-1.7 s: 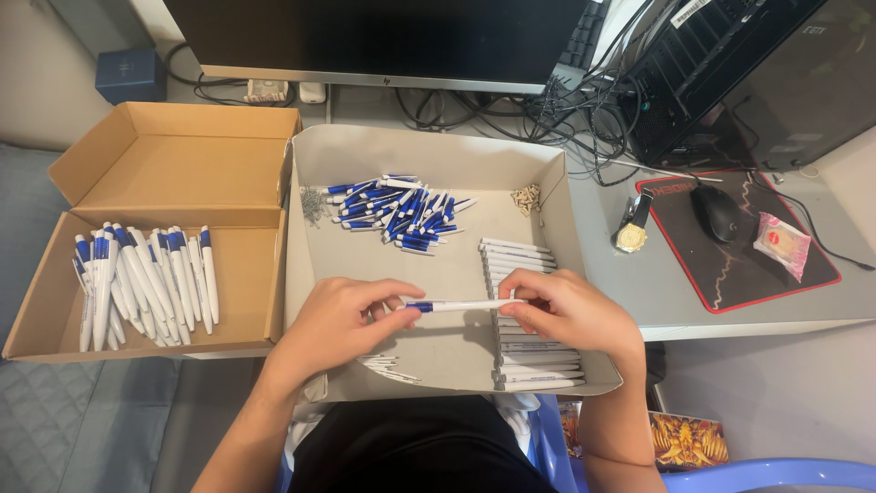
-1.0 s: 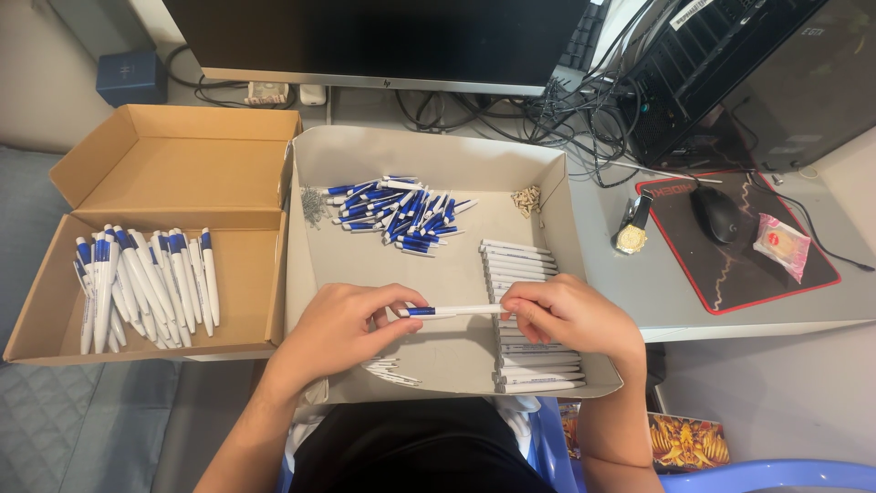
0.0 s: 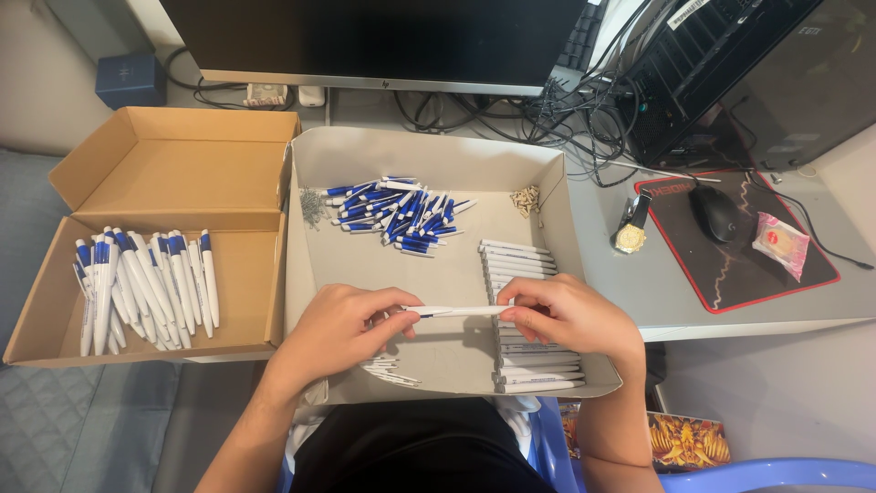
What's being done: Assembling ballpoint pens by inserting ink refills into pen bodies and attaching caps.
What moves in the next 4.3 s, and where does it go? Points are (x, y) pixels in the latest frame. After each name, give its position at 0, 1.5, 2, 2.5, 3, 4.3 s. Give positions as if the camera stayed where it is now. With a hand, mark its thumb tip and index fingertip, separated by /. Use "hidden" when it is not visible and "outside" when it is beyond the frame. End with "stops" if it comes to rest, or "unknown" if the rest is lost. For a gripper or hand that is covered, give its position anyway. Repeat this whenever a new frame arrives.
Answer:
left hand: (408, 317)/(423, 317) (412, 330)/(415, 317) (412, 326)/(410, 330) (408, 317)/(407, 333) (411, 313)/(408, 340) (405, 317)/(419, 324)

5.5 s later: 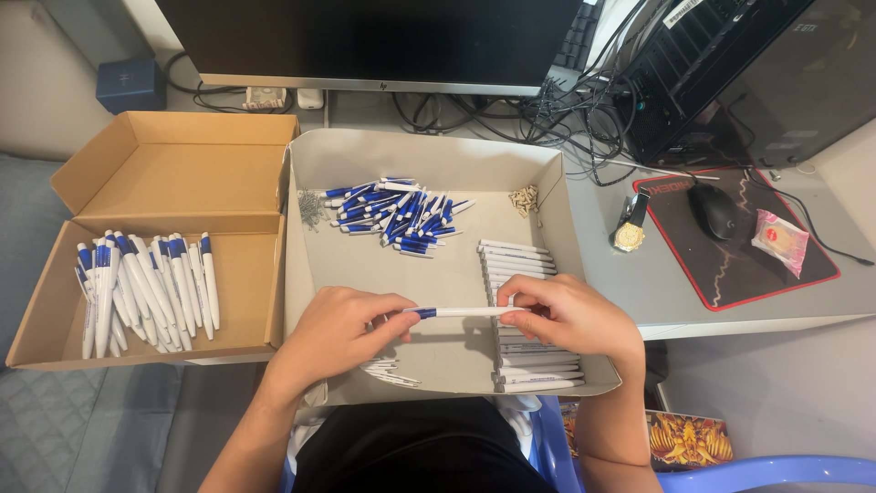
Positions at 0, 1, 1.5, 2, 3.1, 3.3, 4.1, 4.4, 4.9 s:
blue and white pen cap: (420, 312) (404, 302) (414, 220) (491, 163) (521, 184) (516, 197) (533, 216) (535, 216) (449, 186)
left hand: (409, 314)/(415, 328) (391, 317)/(407, 302) (406, 226)/(416, 214) (478, 165)/(466, 172) (507, 176)/(508, 179) (502, 201)/(503, 194) (521, 221)/(525, 213) (520, 223)/(525, 214) (430, 183)/(429, 179)
right hand: (509, 315)/(505, 312) (521, 298)/(515, 315) (518, 296)/(512, 305) (513, 307)/(511, 310) (513, 311)/(509, 315) stops

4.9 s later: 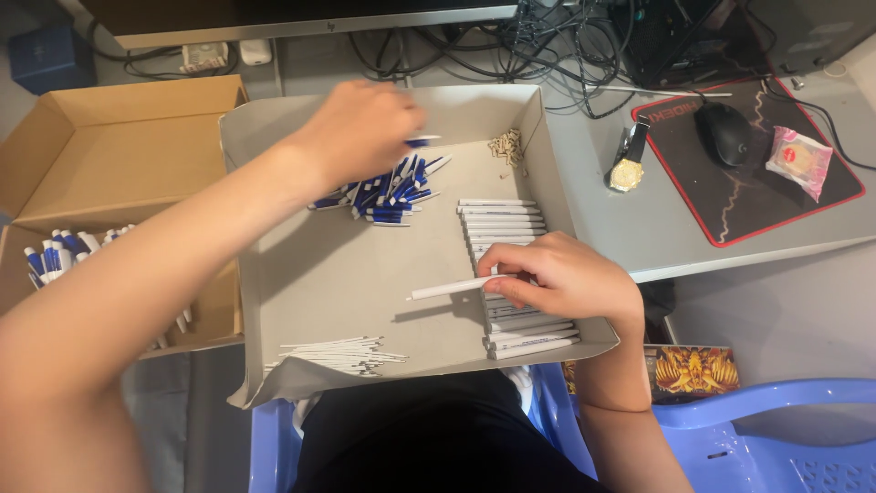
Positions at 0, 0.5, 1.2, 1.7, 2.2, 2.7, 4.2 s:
white pen barrel: (456, 286) (454, 287) (455, 286) (453, 289) (454, 287) (456, 285) (437, 274)
blue and white pen cap: (418, 141) (353, 140) hidden hidden hidden hidden hidden
left hand: (396, 140)/(395, 135) (334, 144)/(326, 145) (457, 157)/(456, 153) (501, 169)/(497, 165) (514, 155)/(507, 149) (515, 158)/(501, 165) (402, 285)/(411, 290)
right hand: (491, 284)/(490, 283) (489, 286)/(491, 286) (490, 283)/(489, 283) (492, 283)/(488, 286) (491, 282)/(486, 284) (494, 278)/(491, 280) (422, 291)/(418, 272)

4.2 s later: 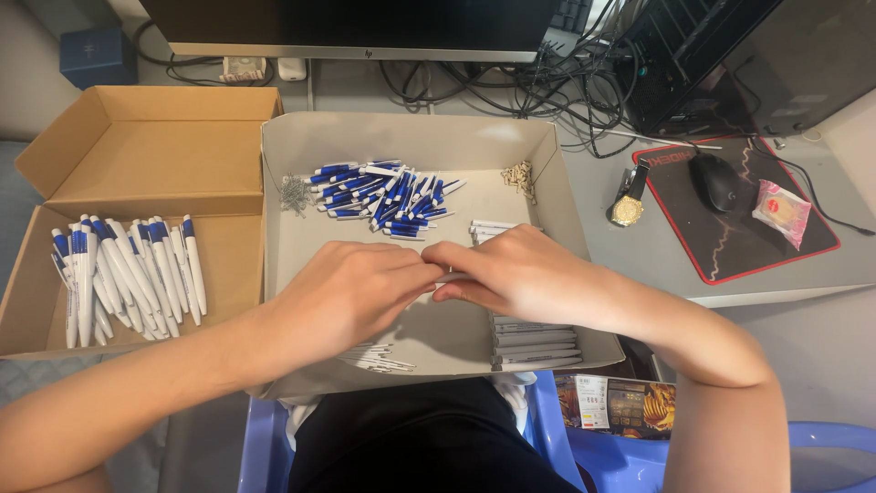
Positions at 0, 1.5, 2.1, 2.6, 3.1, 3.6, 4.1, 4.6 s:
white pen barrel: (458, 277) hidden (491, 259) (484, 257) (480, 251) (482, 256) (484, 262) (486, 267)
thin white ink refill: (435, 282) (410, 285) (377, 335) hidden hidden hidden hidden hidden
left hand: (427, 283)/(433, 289) (361, 291)/(373, 290) (340, 319)/(339, 322) (312, 341)/(320, 349) (398, 313)/(404, 309) (439, 289)/(453, 286) (435, 294)/(445, 294) (311, 214)/(315, 212)
right hand: (443, 292)/(440, 274) (475, 266)/(471, 275) (477, 262)/(466, 264) (483, 259)/(452, 249) (476, 254)/(463, 254) (467, 256)/(467, 272) (468, 261)/(468, 271) (488, 262)/(480, 264)

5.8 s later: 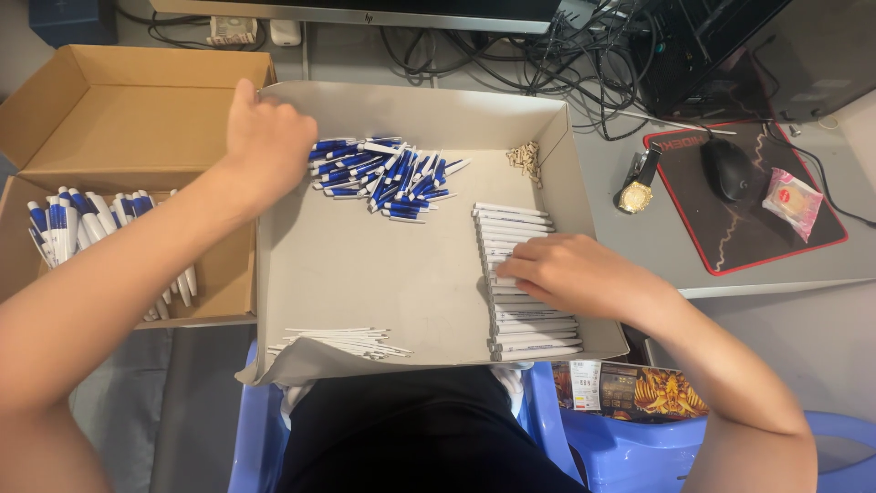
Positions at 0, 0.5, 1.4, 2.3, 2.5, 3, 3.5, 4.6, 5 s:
blue and white ballpoint pen: (189, 274) (189, 274) (182, 241) (194, 239) (198, 238) (197, 239) (202, 240) (160, 158) (419, 267)
left hand: (273, 152)/(283, 165) (192, 141)/(194, 143) (190, 226)/(164, 259) (198, 225)/(173, 258) (206, 220)/(177, 256) (195, 208)/(170, 225) (203, 212)/(185, 209) (179, 155)/(148, 104) (387, 278)/(372, 267)
right hand: (520, 282)/(503, 275) (522, 300)/(518, 296) (523, 319)/(522, 314) (515, 330)/(522, 315) (515, 330)/(522, 316) (521, 307)/(518, 307) (530, 310)/(523, 314) (521, 303)/(518, 305) (519, 298)/(519, 296)

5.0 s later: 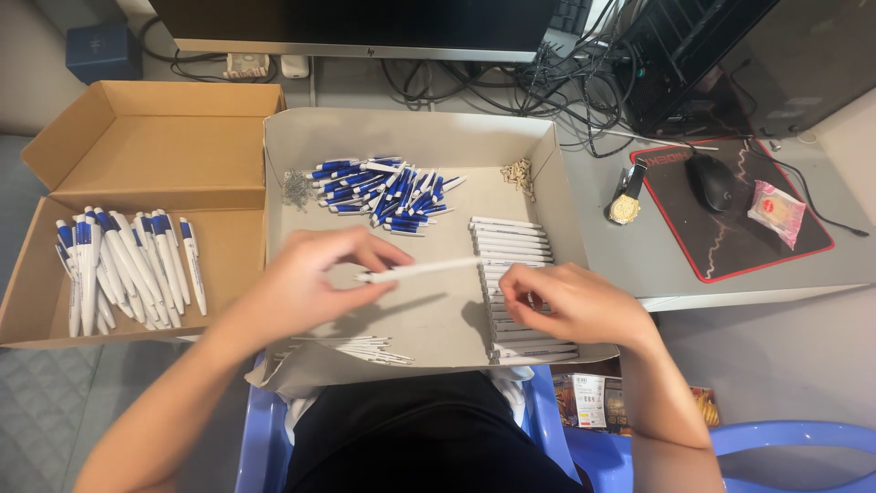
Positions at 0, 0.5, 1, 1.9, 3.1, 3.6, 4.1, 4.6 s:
blue and white ballpoint pen: (422, 268) (449, 292) (454, 293) (454, 286) stops
left hand: (392, 285)/(379, 276) (422, 303)/(410, 286) (385, 307)/(395, 285) (404, 305)/(415, 281) (401, 296)/(420, 291) (398, 292)/(418, 295) (399, 293)/(414, 302) (400, 290)/(408, 311)
right hand: (517, 307)/(517, 305) (507, 301)/(509, 306) (514, 288)/(539, 315) (504, 281)/(508, 298) (501, 279)/(524, 304) (499, 275)/(524, 302) (496, 285)/(507, 300) (504, 286)/(497, 281)

